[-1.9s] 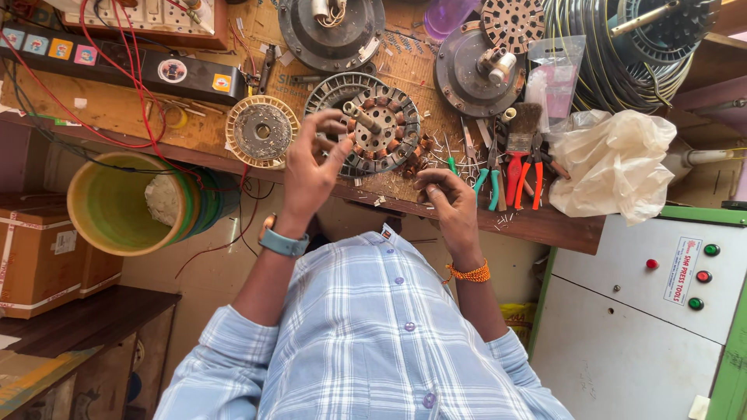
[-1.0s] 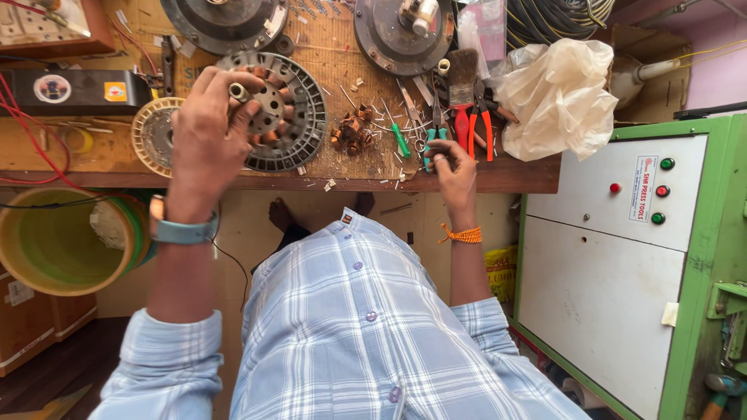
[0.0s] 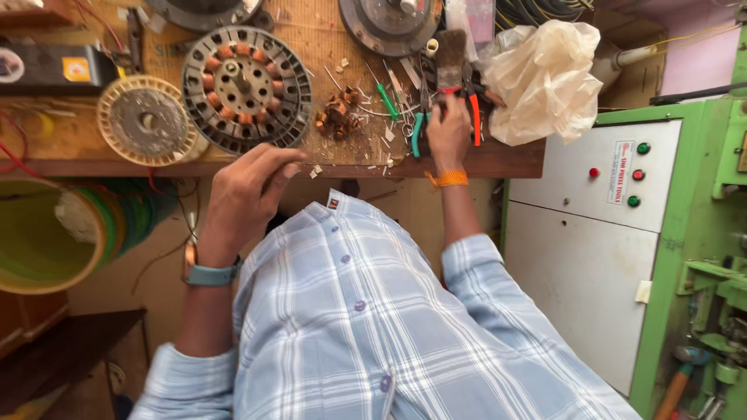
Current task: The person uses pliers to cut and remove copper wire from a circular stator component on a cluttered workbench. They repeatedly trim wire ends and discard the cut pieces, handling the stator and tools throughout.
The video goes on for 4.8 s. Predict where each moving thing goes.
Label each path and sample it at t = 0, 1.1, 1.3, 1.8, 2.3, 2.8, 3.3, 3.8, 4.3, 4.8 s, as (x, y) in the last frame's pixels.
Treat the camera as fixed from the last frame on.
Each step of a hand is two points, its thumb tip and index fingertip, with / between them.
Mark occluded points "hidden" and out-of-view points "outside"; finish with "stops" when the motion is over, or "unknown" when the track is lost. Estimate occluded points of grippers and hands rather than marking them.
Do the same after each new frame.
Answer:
round stator with copper coils: (246, 91) (246, 91) (246, 91) (246, 91) (246, 91) (239, 68) (255, 81) (251, 79) (259, 82) (259, 82)
orange-handled cutting pliers: (469, 105) (367, 130) (355, 121) (310, 150) (298, 147) (296, 147) (298, 137) (294, 143) (309, 151) (306, 150)
left hand: (295, 171)/(296, 160) (355, 119)/(362, 119) (332, 124)/(338, 130) (286, 154)/(275, 137) (189, 22)/(188, 17) outside outside outside (296, 204)/(297, 209) (200, 192)/(208, 187)
right hand: (432, 88)/(440, 84) (369, 127)/(368, 104) (361, 127)/(357, 106) (332, 161)/(318, 139) (323, 145)/(306, 129) (304, 134)/(304, 115) (313, 136)/(293, 110) (310, 147)/(293, 118) (313, 161)/(287, 147) (285, 166)/(280, 176)

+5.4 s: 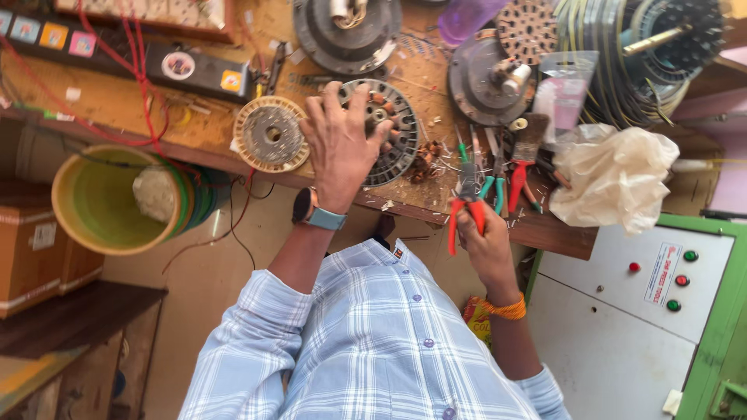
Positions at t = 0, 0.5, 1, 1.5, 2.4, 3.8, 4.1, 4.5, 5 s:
orange-handled cutting pliers: (467, 204) (434, 187) (411, 180) (401, 185) (388, 186) (407, 184) (404, 186) (399, 194) (462, 190)
left hand: (386, 127)/(362, 88) (394, 191)/(411, 176) (391, 185)/(405, 214) (377, 164)/(369, 138) (414, 108)/(409, 54) (398, 242)/(392, 244) (386, 232)/(375, 227) (336, 187)/(332, 175) (389, 133)/(376, 104)
right hand: (460, 210)/(450, 204) (454, 196)/(444, 185) (421, 191)/(422, 165) (423, 195)/(417, 179) (414, 188)/(412, 178) (424, 198)/(406, 175) (411, 187)/(378, 210) (381, 199)/(382, 215) (448, 197)/(436, 192)

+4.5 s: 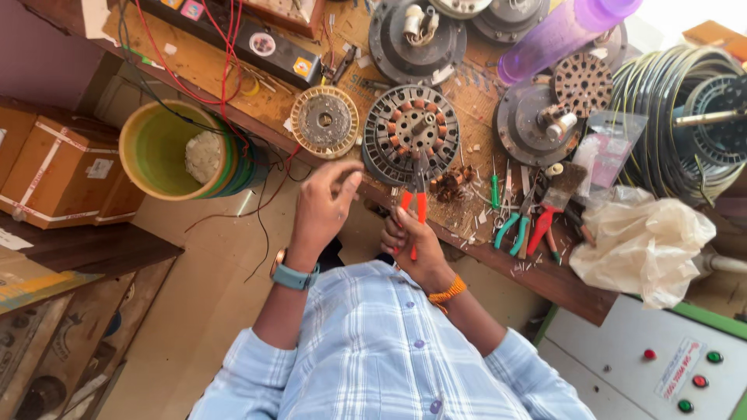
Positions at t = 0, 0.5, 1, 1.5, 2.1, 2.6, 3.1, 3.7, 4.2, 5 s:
orange-handled cutting pliers: (416, 196) (478, 212) (463, 220) (428, 197) (390, 199) (394, 202) (396, 194) (403, 193) (412, 190) (417, 195)
left hand: (360, 175)/(359, 164) (420, 138)/(415, 109) (416, 133)/(419, 109) (417, 195)/(422, 219) (405, 142)/(413, 92) (443, 136)/(446, 104) (437, 133)/(437, 106) (443, 131)/(447, 102) (368, 217)/(363, 216) (413, 257)/(408, 244)
right hand: (398, 197)/(395, 212) (462, 214)/(452, 209) (467, 233)/(464, 220) (436, 203)/(440, 181) (409, 213)/(407, 195) (412, 220)/(410, 200) (416, 206)/(414, 188) (415, 205)/(417, 187) (424, 219)/(425, 188) (425, 187)/(383, 201)

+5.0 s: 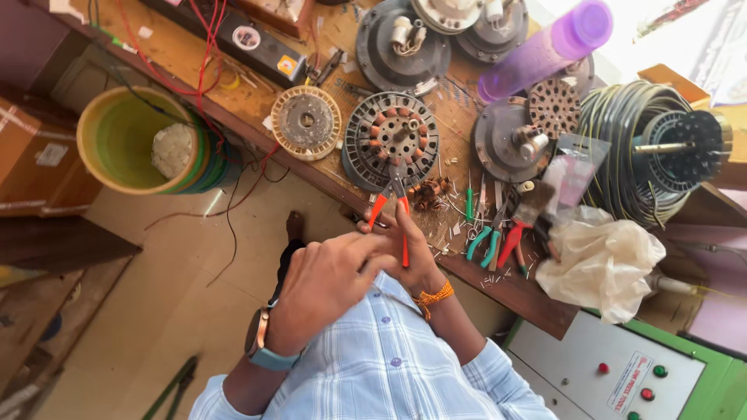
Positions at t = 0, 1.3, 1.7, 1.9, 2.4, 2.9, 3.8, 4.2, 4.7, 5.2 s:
orange-handled cutting pliers: (393, 201) (469, 244) (470, 227) (463, 229) (395, 202) (400, 200) (399, 199) (399, 198) (403, 197) (414, 202)
left hand: (387, 262)/(383, 249) (476, 387)/(502, 378) (447, 240)/(462, 238) (440, 241)/(457, 247) (384, 171)/(381, 135) (418, 139)/(419, 132) (412, 142)/(427, 140) (424, 143)/(430, 140) (382, 146)/(370, 121) (380, 253)/(378, 251)
right hand: (402, 193)/(359, 205) (466, 243)/(452, 237) (480, 253)/(475, 240) (469, 240)/(477, 220) (417, 219)/(414, 200) (426, 218)/(433, 184) (430, 215)/(425, 193) (426, 212)/(434, 182) (438, 209)/(418, 195) (440, 210)/(428, 197)

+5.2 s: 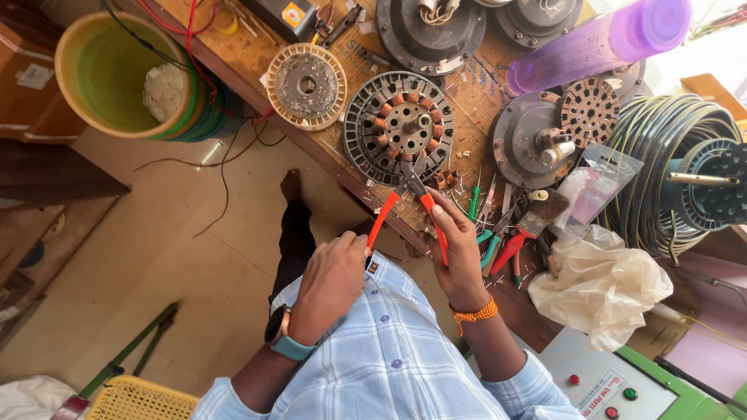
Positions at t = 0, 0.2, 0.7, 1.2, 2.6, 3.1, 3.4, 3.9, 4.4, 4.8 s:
round stator with copper coils: (399, 128) (399, 128) (399, 128) (399, 128) (399, 128) (399, 128) (385, 131) stops
orange-handled cutting pliers: (411, 199) (410, 203) (404, 207) (424, 227) (420, 209) (381, 200) (381, 194) (381, 196) (373, 186) (379, 184)
left hand: (365, 250)/(364, 247) (380, 261)/(368, 262) (340, 244)/(346, 232) (347, 214)/(350, 196) (397, 203)/(382, 231) (351, 105)/(349, 101) (405, 53)/(414, 59) (415, 66)/(430, 78) (417, 71)/(430, 76) (420, 74)/(433, 77)
right hand: (438, 213)/(428, 195) (434, 205)/(413, 197) (402, 213)/(379, 221) (412, 244)/(395, 240) (427, 224)/(439, 203) (398, 215)/(399, 199) (403, 206)/(400, 193) (402, 217)/(406, 196) (392, 204)/(397, 194) (399, 203)/(402, 175)

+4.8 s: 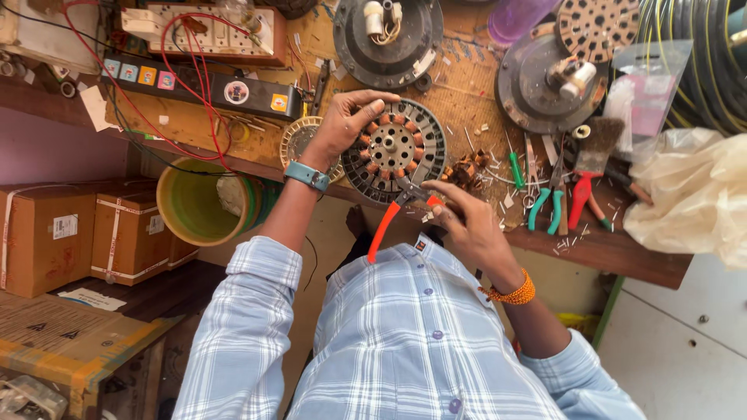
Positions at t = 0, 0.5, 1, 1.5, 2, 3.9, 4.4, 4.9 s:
round stator with copper coils: (393, 149) (401, 150) (401, 150) (401, 150) (401, 150) (400, 170) stops
orange-handled cutting pliers: (412, 201) (426, 206) (436, 209) (420, 215) (457, 232) (426, 220) (425, 216) (425, 213)
left hand: (397, 96)/(412, 89) (318, 136)/(332, 138) (418, 269)/(420, 273) (369, 269)/(369, 254) (361, 260)/(362, 245) (423, 154)/(426, 155) (422, 149)/(433, 129) (393, 171)/(375, 131)
right hand: (437, 209)/(429, 183) (461, 196)/(439, 192) (452, 210)/(443, 197) (418, 221)/(402, 241) (456, 233)/(435, 255) (456, 226)/(448, 209) (452, 229)/(442, 202) (453, 219)/(434, 199)

